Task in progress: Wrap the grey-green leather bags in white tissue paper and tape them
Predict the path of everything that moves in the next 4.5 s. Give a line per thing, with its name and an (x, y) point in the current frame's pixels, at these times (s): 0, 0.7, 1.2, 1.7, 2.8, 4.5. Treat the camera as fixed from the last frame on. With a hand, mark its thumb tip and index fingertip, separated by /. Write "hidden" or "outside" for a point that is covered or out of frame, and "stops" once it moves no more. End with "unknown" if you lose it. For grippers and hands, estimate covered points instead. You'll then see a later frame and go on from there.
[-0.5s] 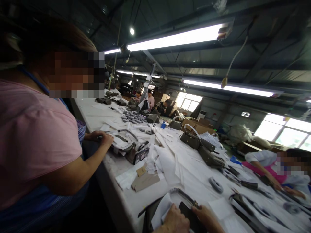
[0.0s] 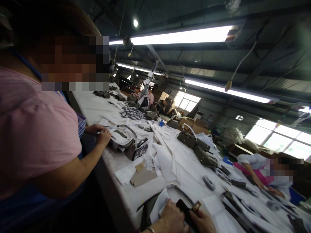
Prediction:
grey-green leather handbag: (175, 210) outside outside outside outside (184, 228)
folded white foam pad: (159, 206) (159, 203) (163, 206) (155, 184) (167, 222) (163, 213)
left hand: (188, 229)/(181, 218) (183, 217)/(182, 218) (192, 231)/outside (163, 176)/(162, 193) outside outside
right hand: (187, 208)/(187, 210) (192, 230)/(189, 231) (194, 228)/outside outside outside outside

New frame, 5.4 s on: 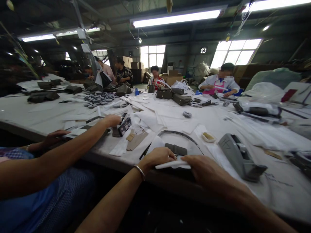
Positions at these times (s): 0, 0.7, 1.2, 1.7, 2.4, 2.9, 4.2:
left hand: (175, 163)/(176, 163) (174, 164)/(177, 163) (175, 171)/(174, 164) (173, 172)/(177, 159) (177, 172)/(176, 166) (179, 171)/(180, 161) (178, 169)/(181, 162)
right hand: (193, 167)/(181, 166) (192, 146)/(182, 140) (175, 167)/(172, 157) (183, 173)/(172, 159) (185, 163)/(175, 158) unknown

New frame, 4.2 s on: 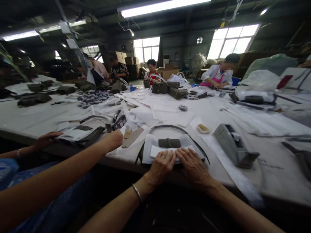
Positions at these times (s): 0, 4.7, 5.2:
left hand: (173, 161)/(176, 155) outside (96, 224)/(98, 221)

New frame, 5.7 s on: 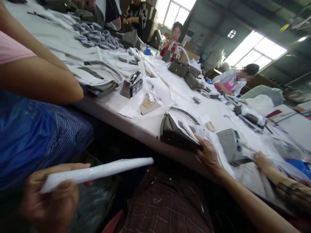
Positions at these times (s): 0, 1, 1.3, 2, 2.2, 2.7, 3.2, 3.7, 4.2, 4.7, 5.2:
grey-green leather handbag: (181, 131) (192, 133) (190, 133) (190, 133) (190, 133) (190, 133) (187, 132) (185, 130) (181, 129) (178, 130) (178, 130)
folded white foam pad: (187, 131) (191, 132) (197, 132) (202, 138) (202, 138) (202, 138) (194, 135) (192, 128) (185, 127) (182, 131) (182, 131)
rolled white padding stick: (97, 171) (181, 140) hidden hidden hidden hidden hidden hidden hidden hidden hidden
left hand: (81, 171)/(81, 168) (173, 138)/(168, 133) (192, 144)/(201, 137) (187, 145)/(192, 137) (188, 145)/(192, 137) (190, 144)/(191, 137) (190, 142)/(194, 134) (190, 135)/(193, 130) (189, 134)/(193, 129) (187, 137)/(190, 133) (185, 137)/(191, 134)
right hand: (195, 144)/(194, 134) (197, 147)/(192, 134) (198, 144)/(192, 135) (202, 148)/(195, 138) (203, 147)/(197, 140) (201, 148)/(202, 141) (199, 143)/(195, 133) (204, 137)/(199, 128) (193, 136)/(190, 132) (211, 127)/(211, 123) (221, 136)/(219, 137)

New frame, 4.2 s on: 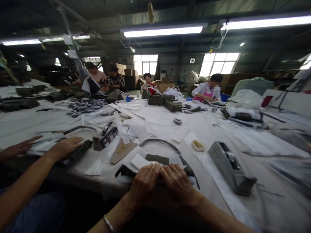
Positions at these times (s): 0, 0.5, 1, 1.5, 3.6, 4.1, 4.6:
long white tissue strip: hidden hidden hidden hidden (189, 160) (175, 186) (170, 178)
left hand: (156, 175)/(160, 166) (154, 181)/(160, 173) (153, 181)/(161, 173) (152, 180)/(161, 173) (160, 183)/(161, 178) (161, 189)/(165, 179) (161, 188)/(167, 178)
right hand: (164, 175)/(159, 171) (196, 148)/(195, 143) (208, 157)/(207, 158) (203, 161)/(205, 160) unknown

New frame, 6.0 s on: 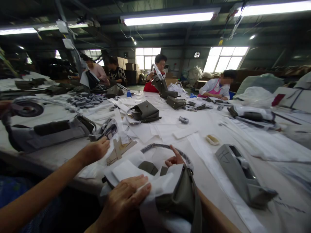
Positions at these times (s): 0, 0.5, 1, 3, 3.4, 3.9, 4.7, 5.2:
grey-green leather handbag: (158, 186) (154, 179) (152, 178) (164, 176) stops
folded white foam pad: (141, 177) (141, 182) (138, 179) (163, 183) (160, 176) (160, 176) (163, 175) (163, 176)
long white tissue strip: (158, 194) (174, 182) (169, 180) (185, 187) (186, 190) (185, 188) (188, 185) (189, 205)
left hand: (140, 199)/(149, 187) (145, 198)/(150, 190) (143, 199)/(148, 189) (181, 210)/(185, 192) (180, 202)/(188, 193) (183, 203)/(188, 196) (183, 202)/(187, 195) (184, 200)/(186, 199)

